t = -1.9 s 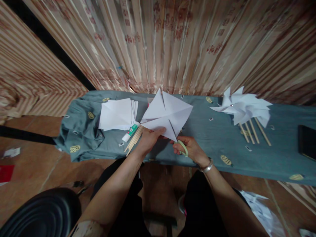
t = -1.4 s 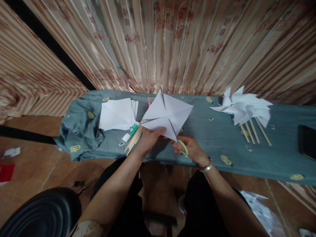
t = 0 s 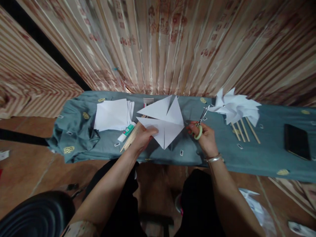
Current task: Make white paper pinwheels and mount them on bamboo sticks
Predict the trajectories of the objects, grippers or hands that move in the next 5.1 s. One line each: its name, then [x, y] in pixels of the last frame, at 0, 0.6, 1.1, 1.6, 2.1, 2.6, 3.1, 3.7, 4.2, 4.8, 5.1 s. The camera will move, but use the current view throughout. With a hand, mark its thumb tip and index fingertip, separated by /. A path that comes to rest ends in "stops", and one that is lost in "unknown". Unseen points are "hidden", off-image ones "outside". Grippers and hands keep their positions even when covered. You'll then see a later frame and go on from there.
white paper square with diagonal slits: [163, 121] [171, 130] [169, 125] [154, 111] stops
green-handled scissors: [200, 123] [196, 126] [194, 124] [182, 135] [173, 144] stops
left hand: [159, 132]/[159, 121] [166, 132]/[167, 130] [173, 135]/[170, 129] [158, 121]/[151, 112] [157, 120]/[147, 109] [159, 122]/[154, 116] [159, 121]/[154, 116] [159, 121]/[152, 111] stops
right hand: [189, 125]/[190, 124] [185, 130]/[188, 125] [182, 128]/[186, 124] [175, 136]/[172, 136] [168, 149]/[167, 149] [167, 147]/[168, 149] [167, 148]/[167, 149] stops

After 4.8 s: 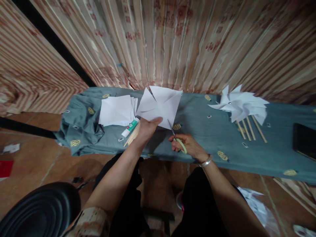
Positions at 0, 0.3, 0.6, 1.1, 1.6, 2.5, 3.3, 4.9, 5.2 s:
white paper square with diagonal slits: [159, 107] [159, 106] [158, 106] [162, 110] [164, 110] [167, 113] [169, 114] [160, 112] [170, 122]
green-handled scissors: [175, 138] [175, 138] [174, 138] [176, 138] [176, 137] [178, 136] [178, 136] [199, 140] [207, 129]
left hand: [162, 117]/[156, 107] [161, 117]/[155, 108] [161, 116]/[155, 107] [165, 119]/[160, 111] [166, 120]/[162, 114] [169, 123]/[165, 115] [169, 125]/[166, 118] [162, 121]/[156, 112] [172, 130]/[168, 124]
right hand: [169, 144]/[169, 144] [168, 145]/[169, 144] [168, 145]/[170, 144] [169, 145]/[170, 143] [169, 144]/[171, 143] [170, 143]/[172, 143] [170, 141]/[172, 143] [188, 142]/[191, 139] [207, 133]/[216, 125]

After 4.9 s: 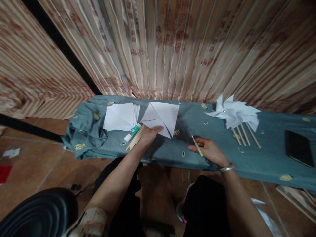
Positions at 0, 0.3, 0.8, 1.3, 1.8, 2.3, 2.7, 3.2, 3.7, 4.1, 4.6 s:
white paper square with diagonal slits: [160, 118] [170, 127] [173, 131] stops
green-handled scissors: [197, 145] [204, 134] [205, 135] [201, 131] [206, 136] stops
green and white glue stick: [134, 130] [134, 130] [134, 130] [135, 131] [149, 133] [168, 141] [185, 130] [189, 127] [190, 128] [188, 126] [183, 123]
white glue stick cap: [127, 138] [127, 138] [127, 138] [128, 137] [143, 144] [160, 149] [148, 141] [132, 132] [135, 129] stops
left hand: [163, 127]/[157, 118] [171, 135]/[168, 130] [160, 134]/[158, 127] [132, 137]/[131, 134] [147, 140]/[147, 138] [164, 149]/[165, 148] [154, 144]/[153, 139] [135, 133]/[136, 127] [137, 132]/[139, 124] [172, 146]/[175, 135] [174, 148]/[175, 137]
right hand: [187, 147]/[190, 144] [205, 139]/[212, 131] [206, 139]/[208, 136] [199, 133]/[203, 130] [165, 143]/[165, 136] [166, 144]/[163, 141] [187, 128]/[185, 130] [191, 123]/[189, 126] [190, 124]/[191, 126] [188, 123]/[186, 125] [179, 121]/[180, 125]

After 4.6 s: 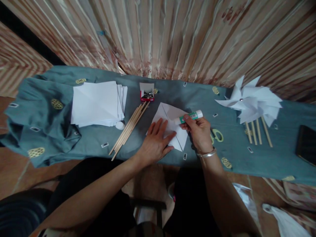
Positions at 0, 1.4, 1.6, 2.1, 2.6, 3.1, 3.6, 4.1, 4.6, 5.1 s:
green and white glue stick: [189, 118] [180, 117] [180, 117] [182, 117] [184, 117] [183, 118] [181, 119] stops
right hand: [184, 116]/[184, 119] [173, 118]/[177, 121] [174, 117]/[178, 120] [175, 116]/[179, 119] [177, 117]/[180, 120] [176, 119]/[180, 122] [173, 120]/[177, 122] stops

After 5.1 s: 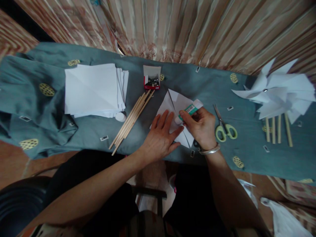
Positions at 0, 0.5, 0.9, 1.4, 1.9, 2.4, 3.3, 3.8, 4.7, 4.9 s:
green and white glue stick: [189, 111] [217, 104] [224, 109] [226, 118] [215, 121] [185, 129] [184, 134] [178, 135] [124, 110] [125, 110]
white glue stick cap: [120, 117] [120, 117] [121, 117] [121, 118] [122, 114] [159, 130] [162, 135] [160, 138] [115, 119] [118, 119]
left hand: [179, 145]/[182, 128] [180, 146]/[183, 127] [144, 118]/[142, 102] [129, 121]/[129, 114] [127, 120]/[128, 111] [163, 140]/[158, 124] [164, 141]/[160, 128] [164, 146]/[162, 133] [121, 118]/[119, 113] [123, 119]/[120, 111]
right hand: [180, 112]/[184, 117] [223, 98]/[212, 105] [233, 106]/[222, 109] [236, 116]/[223, 117] [220, 122]/[212, 117] [189, 136]/[187, 128] [179, 143]/[181, 129] [176, 141]/[174, 134] [194, 138]/[186, 130] [197, 137]/[191, 129]

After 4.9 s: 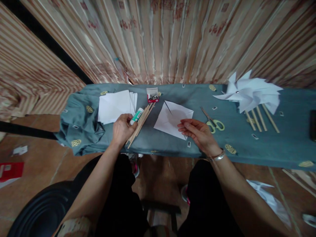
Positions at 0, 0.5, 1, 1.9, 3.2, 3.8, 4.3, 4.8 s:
left hand: [135, 122]/[133, 118] [173, 138]/[176, 131] [174, 132]/[174, 132] stops
right hand: [184, 124]/[182, 122] [188, 130]/[180, 124] [187, 129]/[180, 126] [178, 123]/[177, 124] [177, 122]/[175, 123] [177, 122]/[173, 121] [177, 123]/[173, 121] [179, 124]/[171, 122]

